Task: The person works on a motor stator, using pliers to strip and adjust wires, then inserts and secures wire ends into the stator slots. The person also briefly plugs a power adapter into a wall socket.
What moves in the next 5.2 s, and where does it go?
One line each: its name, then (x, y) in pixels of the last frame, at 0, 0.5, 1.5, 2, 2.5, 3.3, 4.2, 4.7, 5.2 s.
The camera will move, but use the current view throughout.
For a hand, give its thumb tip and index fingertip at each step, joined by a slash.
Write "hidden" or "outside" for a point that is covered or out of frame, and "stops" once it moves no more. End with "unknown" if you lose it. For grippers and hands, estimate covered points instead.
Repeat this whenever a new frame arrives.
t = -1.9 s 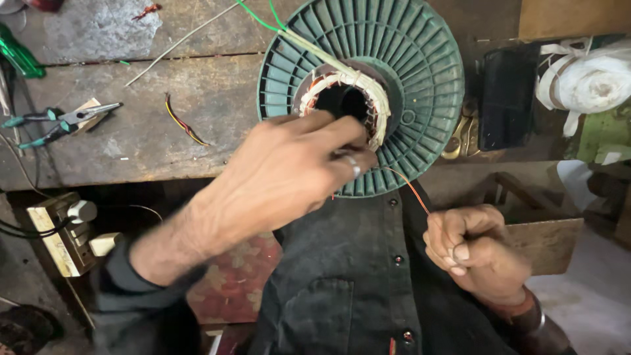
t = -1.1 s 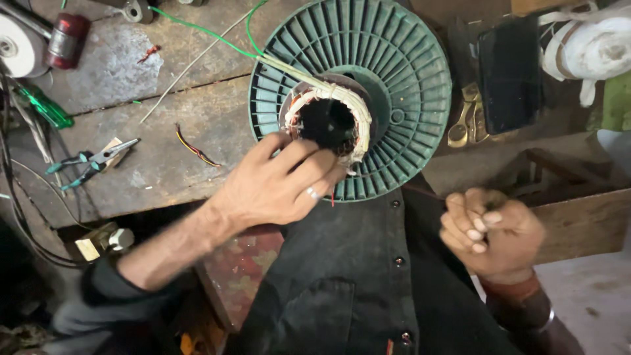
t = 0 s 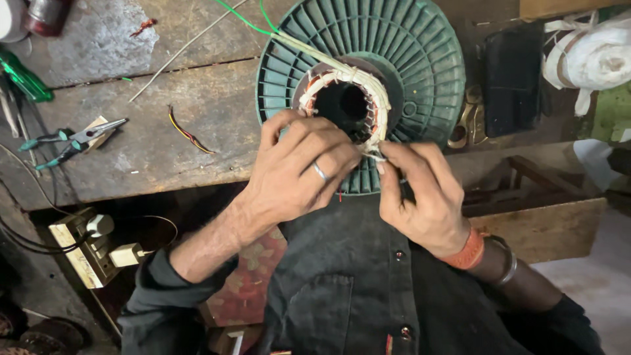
motor stator with copper windings: (344, 106) (346, 116) (350, 128) (358, 106) (351, 107) (380, 89) (414, 86) (404, 89) (390, 88)
left hand: (350, 163)/(354, 146) (361, 170)/(353, 150) (375, 177)/(363, 159) (367, 170)/(361, 151) (363, 170)/(353, 143) (101, 206)/(96, 214) (65, 198)/(76, 202) (71, 199)/(64, 201) (95, 206)/(97, 203)
right hand: (386, 159)/(388, 148) (392, 146)/(390, 142) (396, 170)/(399, 162) (413, 137)/(412, 130) (396, 148)/(403, 146) (421, 128)/(423, 125) (447, 132)/(451, 119) (440, 124)/(436, 102) (430, 122)/(425, 98)

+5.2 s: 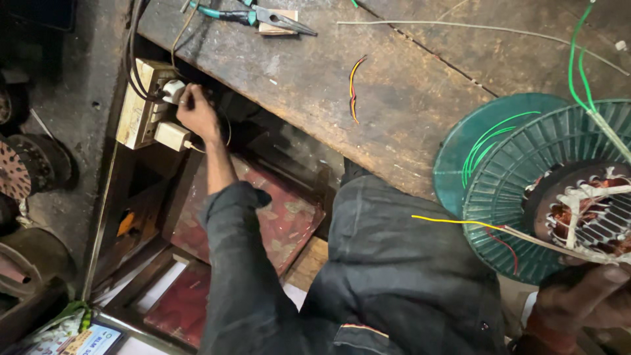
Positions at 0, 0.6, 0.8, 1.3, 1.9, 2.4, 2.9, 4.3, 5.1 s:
motor stator with copper windings: (589, 212) (578, 204) (582, 202) (577, 196) (590, 196) (594, 196) (585, 194) (586, 192) (572, 192)
white power plug with black cord: (174, 92) (170, 86) (170, 81) (169, 76) (165, 73) (165, 75) (167, 76) (166, 74) (181, 76)
left hand: (192, 77)/(192, 75) (176, 71)/(188, 69) (178, 66)/(188, 64) (172, 57)/(186, 55) (177, 57)/(187, 57) (178, 58)/(188, 58) (179, 66)/(187, 60) (176, 61)/(187, 54) (196, 56)/(205, 60)
right hand: (616, 270)/(613, 243) (599, 266)/(592, 261) (602, 262)/(589, 258) (598, 258)/(578, 251) (611, 256)/(589, 249) (615, 259)/(589, 252) (607, 253)/(586, 248) (606, 253)/(587, 250) (602, 256)/(592, 248)

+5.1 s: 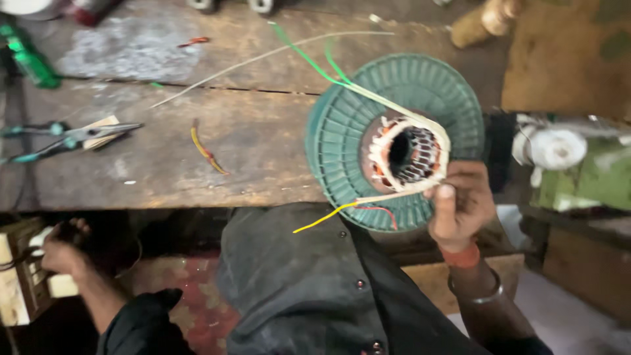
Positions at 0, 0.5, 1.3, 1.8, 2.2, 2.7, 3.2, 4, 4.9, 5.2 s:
motor stator with copper windings: (406, 153) (405, 153) (418, 166) (409, 168) (409, 168) (415, 167) (415, 173) (410, 176) (419, 171) (416, 170)
white power plug with black cord: (41, 240) (68, 237) (52, 242) stops
left hand: (50, 211)/(64, 208) (79, 213)/(86, 212) (422, 206)/(412, 187) (429, 207)/(410, 200) (422, 212)/(401, 202) (427, 221)/(416, 199) (426, 207)/(429, 194) (426, 212)/(425, 195) (424, 209)/(427, 196) (428, 202)/(426, 195)
right hand: (449, 188)/(445, 184) (446, 192)/(445, 191) (453, 206)/(446, 201) (437, 182)/(437, 183) (449, 198)/(450, 198) (446, 210)/(451, 207) (432, 211)/(438, 209) (432, 206)/(440, 200) (445, 222)/(443, 214) (458, 231)/(453, 229)

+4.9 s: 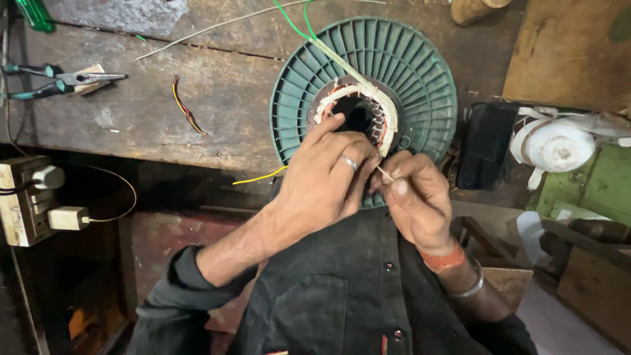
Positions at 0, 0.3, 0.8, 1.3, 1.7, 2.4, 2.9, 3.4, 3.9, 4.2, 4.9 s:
motor stator with copper windings: (355, 118) (352, 117) (357, 121) (357, 116) (349, 120) (353, 114) (359, 117) (373, 112) (384, 113) (392, 108) (386, 105)
left hand: (370, 166)/(371, 151) (372, 157)/(368, 148) (343, 153)/(339, 141) (364, 164)/(365, 156) (359, 168)/(370, 152) (359, 187)/(379, 159) (372, 172)/(380, 158) (354, 172)/(389, 152) (388, 149)/(382, 143) (389, 145)/(388, 138) (393, 149)/(395, 136)
right hand: (397, 185)/(396, 177) (411, 197)/(406, 195) (428, 92)/(440, 85) (427, 130)/(430, 118) (368, 186)/(382, 165) (383, 186)/(390, 180) (395, 165)/(415, 155) (385, 169)/(402, 160) (388, 170)/(394, 161) (389, 167)/(395, 158) (388, 164)/(397, 153)

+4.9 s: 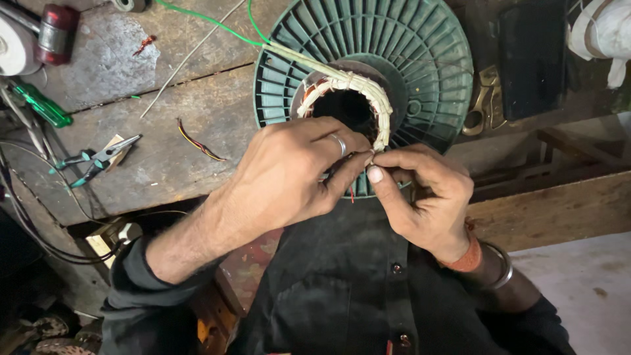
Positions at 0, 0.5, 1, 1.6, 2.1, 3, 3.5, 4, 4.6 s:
motor stator with copper windings: (343, 113) (339, 118) (339, 123) (338, 122) (338, 122) (340, 124) (342, 127) (340, 128) (337, 129)
left hand: (362, 164)/(360, 149) (357, 173)/(358, 160) (359, 174)/(359, 158) (348, 178)/(359, 160) (351, 171)/(352, 161) (348, 184)/(348, 169) (354, 182)/(348, 174) (338, 190)/(338, 174) (344, 181)/(344, 169)
right hand: (373, 169)/(380, 156) (376, 171)/(382, 161) (378, 174)/(385, 160) (372, 164)/(382, 162) (375, 165)/(384, 164) stops

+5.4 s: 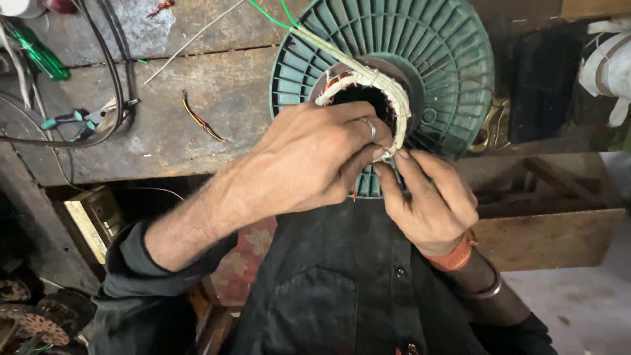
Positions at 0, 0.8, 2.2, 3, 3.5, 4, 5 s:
motor stator with copper windings: (363, 108) (368, 111) (354, 121) (342, 110) (347, 106) (358, 103) (360, 114)
left hand: (368, 157)/(382, 142) (370, 147)/(371, 143) (365, 170)/(364, 167) (368, 181)/(368, 164) (359, 167)/(369, 162) (356, 168)/(377, 141) (374, 181)/(390, 165)
right hand: (384, 161)/(402, 149) (388, 171)/(392, 168) (410, 160)/(425, 150) (390, 169)/(400, 162) (389, 150)/(397, 143) (387, 148)/(395, 141) (400, 160)/(410, 154)

